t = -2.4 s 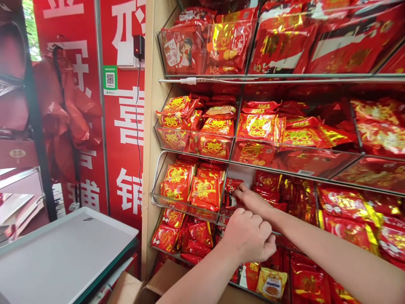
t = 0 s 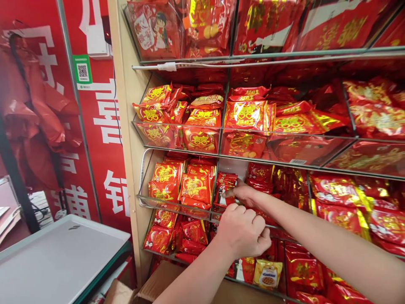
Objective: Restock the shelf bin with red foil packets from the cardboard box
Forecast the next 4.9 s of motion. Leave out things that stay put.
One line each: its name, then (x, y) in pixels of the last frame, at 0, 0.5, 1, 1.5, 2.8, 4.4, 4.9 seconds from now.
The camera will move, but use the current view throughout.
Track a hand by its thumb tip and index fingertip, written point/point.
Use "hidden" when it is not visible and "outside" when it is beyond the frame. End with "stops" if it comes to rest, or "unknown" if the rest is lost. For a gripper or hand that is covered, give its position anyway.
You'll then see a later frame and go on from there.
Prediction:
red foil packet with bride-and-groom print: (225, 193) (226, 193) (226, 193) (229, 196) hidden (251, 207) hidden
left hand: (263, 229)/(257, 228) (263, 227)/(256, 226) (268, 228)/(257, 226) outside (242, 215)/(237, 213) (249, 209)/(240, 201) (243, 208)/(237, 203)
right hand: (223, 188)/(228, 183) (236, 178)/(236, 171) (250, 195)/(251, 195) (236, 186)/(237, 187) (232, 192)/(234, 187) (251, 204)/(242, 194) (232, 185)/(231, 187)

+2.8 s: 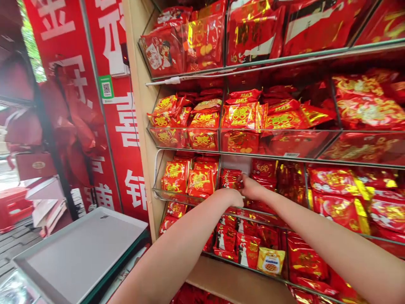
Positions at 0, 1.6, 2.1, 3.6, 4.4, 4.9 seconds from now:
left hand: (245, 206)/(241, 205) (251, 200)/(244, 194) (246, 199)/(241, 196) (242, 198)/(237, 195) (249, 199)/(242, 201) (262, 209)/(262, 209)
right hand: (237, 186)/(238, 181) (252, 195)/(244, 187) (236, 180)/(236, 181) (233, 163)/(226, 171) (289, 256)/(275, 243) unknown

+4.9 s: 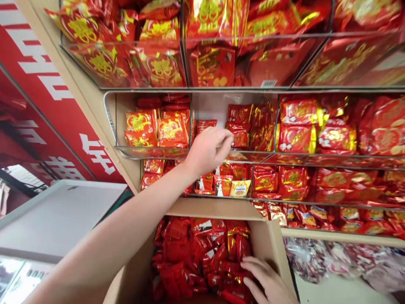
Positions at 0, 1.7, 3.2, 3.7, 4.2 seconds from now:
red foil packet with bride-and-groom print: hidden hidden (194, 263) (200, 256) (208, 245)
left hand: (229, 148)/(230, 150) (206, 256)/(202, 259) (189, 267)/(193, 255) unknown

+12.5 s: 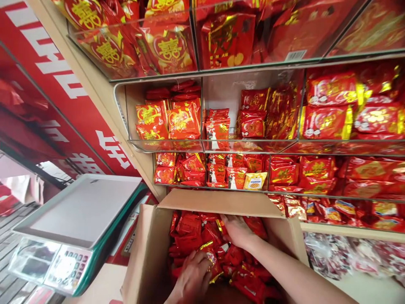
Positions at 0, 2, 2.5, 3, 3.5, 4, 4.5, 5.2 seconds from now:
red foil packet with bride-and-groom print: (211, 263) (216, 266) (224, 239) (230, 171) (211, 122) (212, 132) stops
left hand: (206, 272)/(213, 266) (206, 244)/(208, 248) (215, 240)/(214, 227) (194, 195)/(187, 165) (174, 125)/(167, 103) (175, 126)/(171, 109) (174, 126)/(171, 110) (192, 191)/(195, 182)
right hand: (226, 234)/(219, 215) (222, 262)/(218, 256) unknown

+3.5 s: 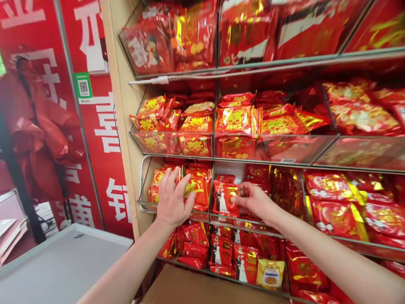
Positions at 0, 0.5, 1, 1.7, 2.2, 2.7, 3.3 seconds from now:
red foil packet with bride-and-groom print: (227, 200) (227, 207) stops
left hand: (192, 194)/(190, 177) (193, 194)/(192, 179) (192, 194)/(192, 180) (199, 284)/(204, 270) outside outside outside

